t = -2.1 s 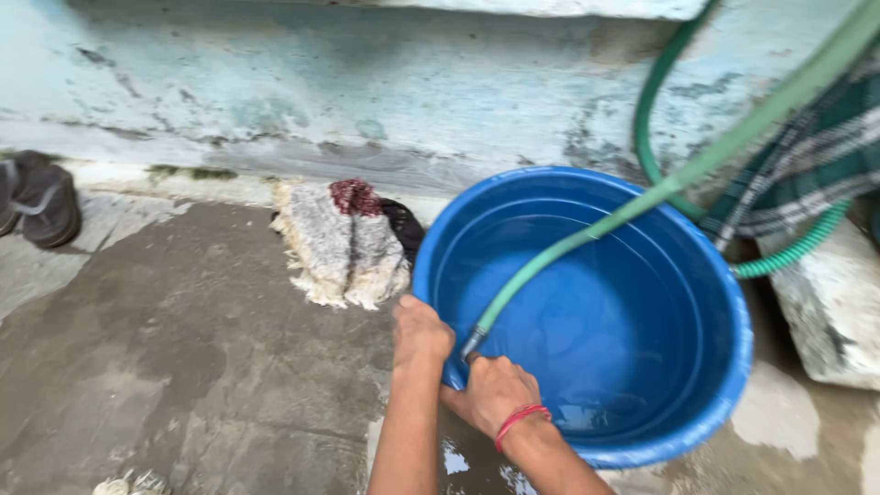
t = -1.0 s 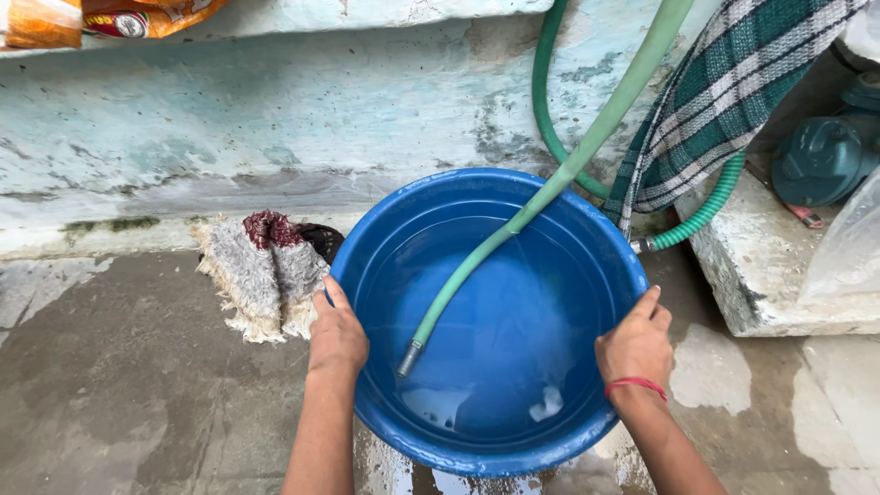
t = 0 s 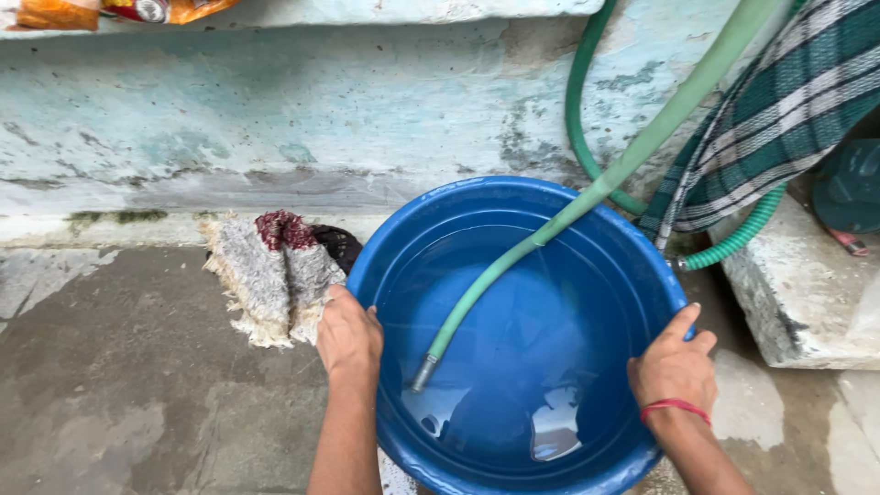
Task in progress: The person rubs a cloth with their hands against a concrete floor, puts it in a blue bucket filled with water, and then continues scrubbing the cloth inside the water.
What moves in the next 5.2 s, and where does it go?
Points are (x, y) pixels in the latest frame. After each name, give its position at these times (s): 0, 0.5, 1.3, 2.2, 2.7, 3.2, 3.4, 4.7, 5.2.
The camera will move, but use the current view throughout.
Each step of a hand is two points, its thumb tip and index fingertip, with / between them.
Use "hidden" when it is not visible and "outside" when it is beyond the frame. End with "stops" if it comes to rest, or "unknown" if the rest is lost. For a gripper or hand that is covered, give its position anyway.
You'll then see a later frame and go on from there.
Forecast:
blue plastic tub: (516, 337) (509, 334) (418, 337) (216, 432) (179, 450) (192, 452) (190, 455) (186, 445) (186, 445)
light green hose with metal tip: (600, 190) (600, 190) (600, 190) (600, 190) (600, 190) (600, 190) (600, 190) (392, 264) (458, 275)
left hand: (369, 306)/(340, 298) (361, 343)/(332, 344) (278, 358)/(244, 363) outside outside outside outside (165, 413)/(175, 390) (269, 347)/(269, 325)
right hand: (633, 359)/(700, 306) (630, 316)/(662, 260) (553, 310)/(582, 255) (348, 359)/(360, 290) (317, 345)/(323, 297) (317, 371)/(328, 339) (297, 372)/(299, 340) (255, 346)/(262, 334) (343, 301)/(351, 289)

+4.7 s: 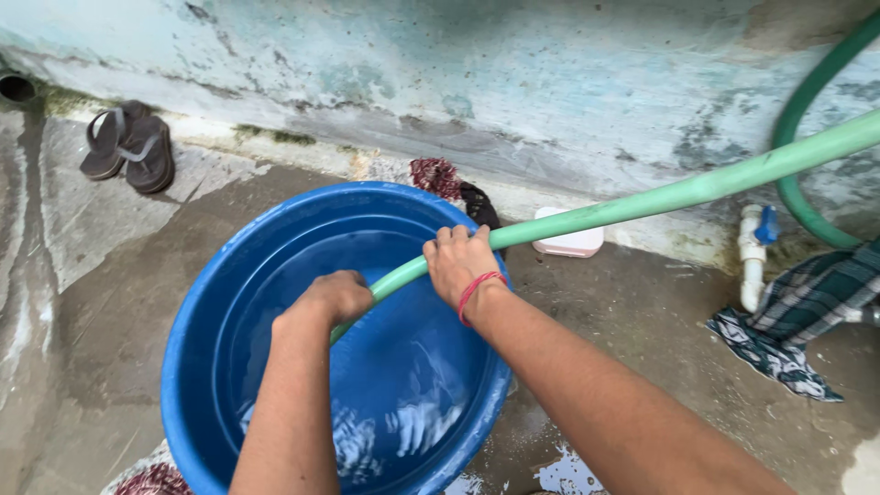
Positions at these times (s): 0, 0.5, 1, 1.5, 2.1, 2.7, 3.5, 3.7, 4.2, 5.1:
light green hose with metal tip: (584, 219) (676, 247) (791, 319) (843, 305) stops
left hand: (355, 296)/(356, 280) (453, 265)/(453, 245) (609, 266)/(607, 259) (606, 283)/(599, 276) (583, 281)/(574, 251) (358, 259)/(354, 246) (214, 340)/(215, 329) (223, 334)/(224, 330) (236, 348)/(224, 333) (217, 361)/(192, 320)
right hand: (438, 261)/(441, 252) (531, 242)/(535, 233) (663, 295)/(671, 294) (621, 296)/(614, 285) (601, 279)/(591, 252) (384, 280)/(380, 255) (239, 355)/(242, 329) (255, 353)/(251, 330) (254, 358)/(251, 344) (239, 363)/(232, 343)

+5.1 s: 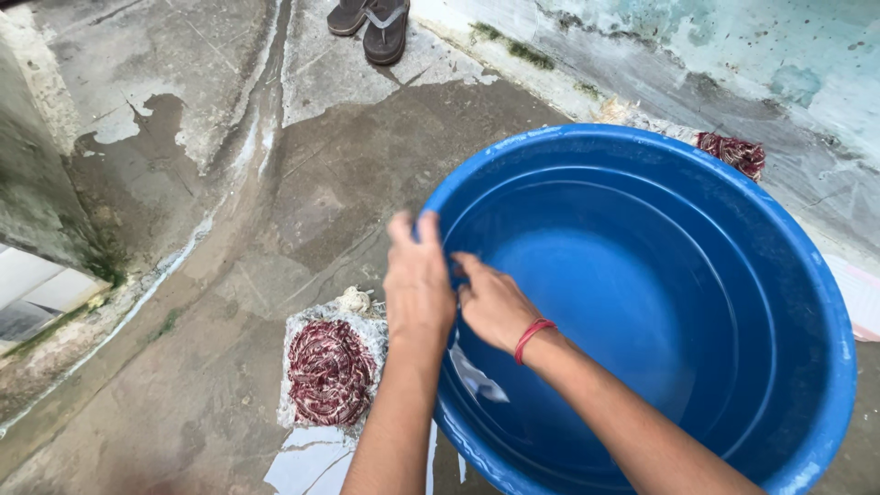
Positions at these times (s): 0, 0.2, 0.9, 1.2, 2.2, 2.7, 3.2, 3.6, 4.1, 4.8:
blue plastic tub: (635, 319) (632, 319) (591, 302) (535, 310) (494, 314) (483, 314) (502, 309) (494, 303) (477, 278) (457, 271)
shaggy grey cloth with round maroon patch: (333, 368) (333, 368) (333, 368) (333, 368) (333, 368) (333, 368) (333, 368) (333, 368) (333, 368) (264, 349)
left hand: (443, 277)/(436, 223) (432, 256)/(407, 230) (389, 272)/(383, 293) (330, 304)/(325, 321) (327, 268)/(290, 257) (315, 307)/(279, 305) (414, 375)/(389, 359) (384, 368)/(388, 375) (344, 310)/(346, 320) (314, 362)/(261, 358)
right hand: (464, 288)/(455, 262) (446, 251)/(449, 232) (378, 290)/(395, 268) (311, 319)/(336, 290) (387, 478)/(407, 374) (387, 475)/(374, 405) outside/(447, 432) (415, 485)/(417, 447) (365, 435)/(371, 413) (314, 390)/(335, 357)

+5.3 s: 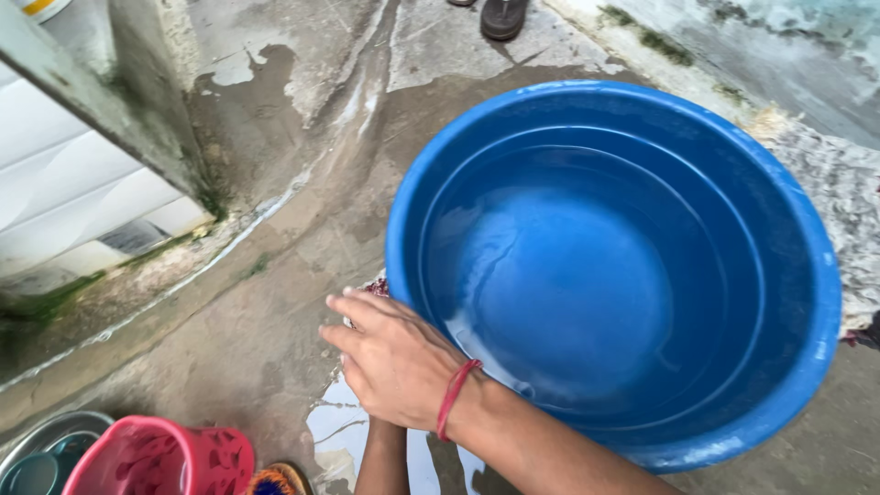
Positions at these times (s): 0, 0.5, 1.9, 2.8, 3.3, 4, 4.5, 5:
shaggy grey cloth with round maroon patch: (371, 292) (326, 311) outside (696, 224) (675, 237) (671, 261) (698, 246) (667, 242)
left hand: (394, 330)/(374, 313) (327, 319)/(332, 322) (641, 200)/(573, 175) (532, 281)/(532, 231) (519, 273)/(533, 233) (563, 270)/(553, 267) (557, 275)/(536, 240) (528, 293)/(530, 252)
right hand: (351, 358)/(330, 329) (375, 332)/(349, 304) (700, 250)/(729, 201) (590, 311)/(630, 224) (629, 261)/(634, 233) (623, 281)/(638, 260) (624, 275)/(617, 235) (646, 302)/(639, 236)

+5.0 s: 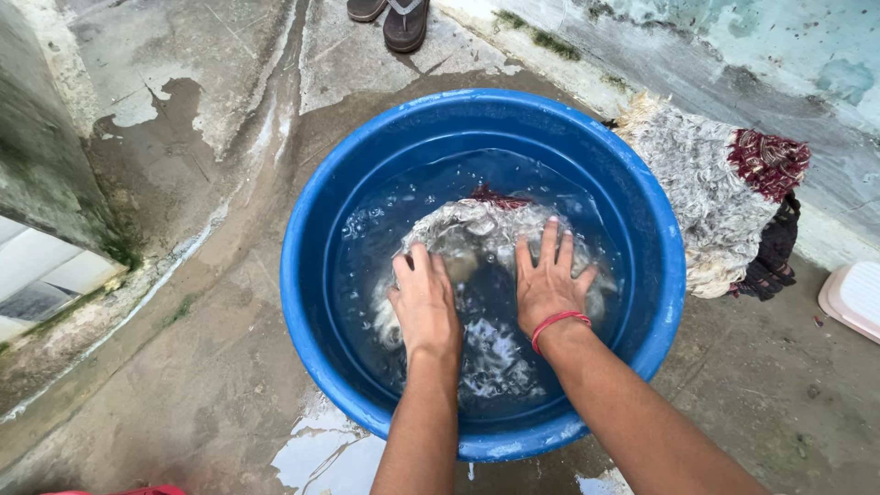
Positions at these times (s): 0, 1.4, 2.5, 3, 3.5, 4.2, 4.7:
shaggy grey cloth with round maroon patch: (481, 247) (492, 265) (476, 276) (481, 271) (480, 272) (500, 266) (491, 267)
left hand: (430, 304)/(426, 264) (445, 287)/(440, 268) (413, 273)/(414, 234) (451, 309)/(444, 317) (425, 280)/(420, 282) (440, 334)/(427, 274) (431, 281)/(425, 256)
right hand: (538, 293)/(523, 233) (506, 301)/(480, 251) (525, 275)/(494, 235) (514, 345)/(510, 331) (512, 267)/(512, 253) (512, 342)/(478, 312) (512, 261)/(502, 255)

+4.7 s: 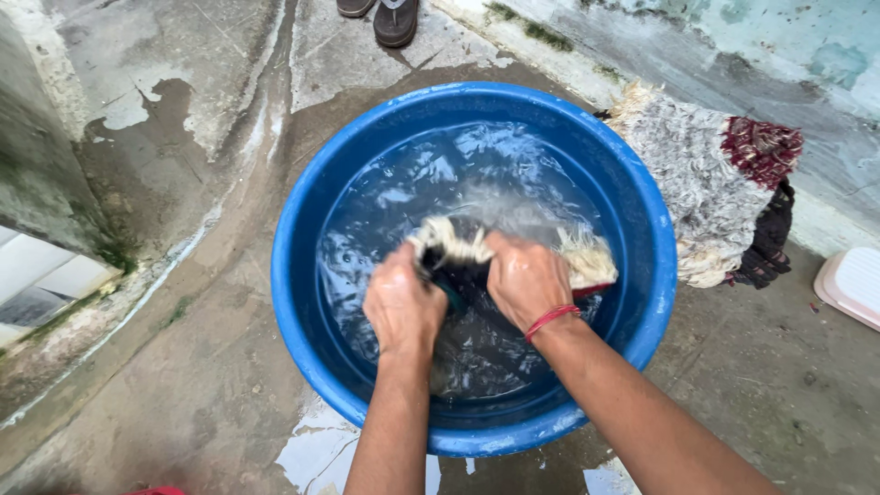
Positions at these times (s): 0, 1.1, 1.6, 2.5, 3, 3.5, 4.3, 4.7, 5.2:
shaggy grey cloth with round maroon patch: (481, 261) (467, 266) (465, 273) (454, 297) (463, 294) (449, 286) (449, 304) (481, 272) (454, 292)
left hand: (421, 277)/(415, 251) (451, 361)/(435, 338) (419, 316)/(400, 282) (393, 258)/(378, 270) (412, 259)/(396, 288) (408, 243)/(388, 219) (388, 267)/(380, 249) (455, 238)/(445, 204) (420, 245)/(419, 232)
right hand: (503, 255)/(493, 249) (489, 284)/(491, 280) (514, 290)/(487, 237) (472, 271)/(496, 229) (516, 256)/(517, 226) (482, 248)/(489, 209) (471, 250)/(498, 238) (513, 229)/(497, 205) (495, 239)/(476, 244)

